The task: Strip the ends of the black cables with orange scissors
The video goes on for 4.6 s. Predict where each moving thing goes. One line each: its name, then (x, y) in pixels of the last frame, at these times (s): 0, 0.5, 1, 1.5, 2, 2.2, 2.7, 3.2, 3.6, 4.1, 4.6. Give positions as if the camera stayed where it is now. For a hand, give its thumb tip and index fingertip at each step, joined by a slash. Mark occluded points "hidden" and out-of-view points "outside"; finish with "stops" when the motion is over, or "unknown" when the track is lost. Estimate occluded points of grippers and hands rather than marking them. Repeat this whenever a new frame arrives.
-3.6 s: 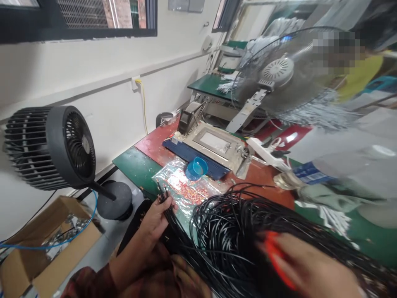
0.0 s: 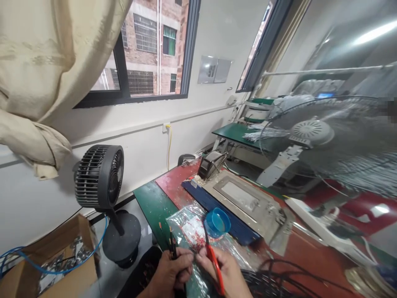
orange-handled scissors: (212, 255) (209, 261) (206, 268) (212, 257) (208, 257) stops
left hand: (192, 253)/(191, 258) (187, 244)/(186, 249) (190, 245)/(189, 249) (199, 260)/(201, 265) (198, 258)/(198, 263) (198, 259)/(197, 263) (198, 258)/(198, 267) (197, 261)/(199, 271) (194, 256)/(197, 260) stops

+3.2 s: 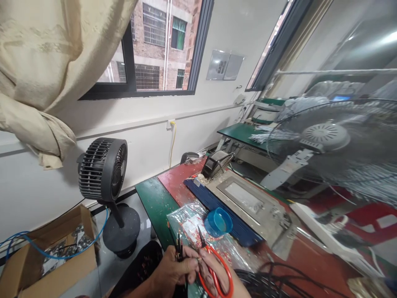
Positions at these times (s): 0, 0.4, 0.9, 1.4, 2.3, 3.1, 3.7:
left hand: (198, 259)/(198, 267) (195, 253)/(196, 257) (194, 253)/(196, 257) (195, 252)/(195, 259) (195, 252)/(194, 260) (194, 251)/(194, 257) (194, 251)/(194, 255)

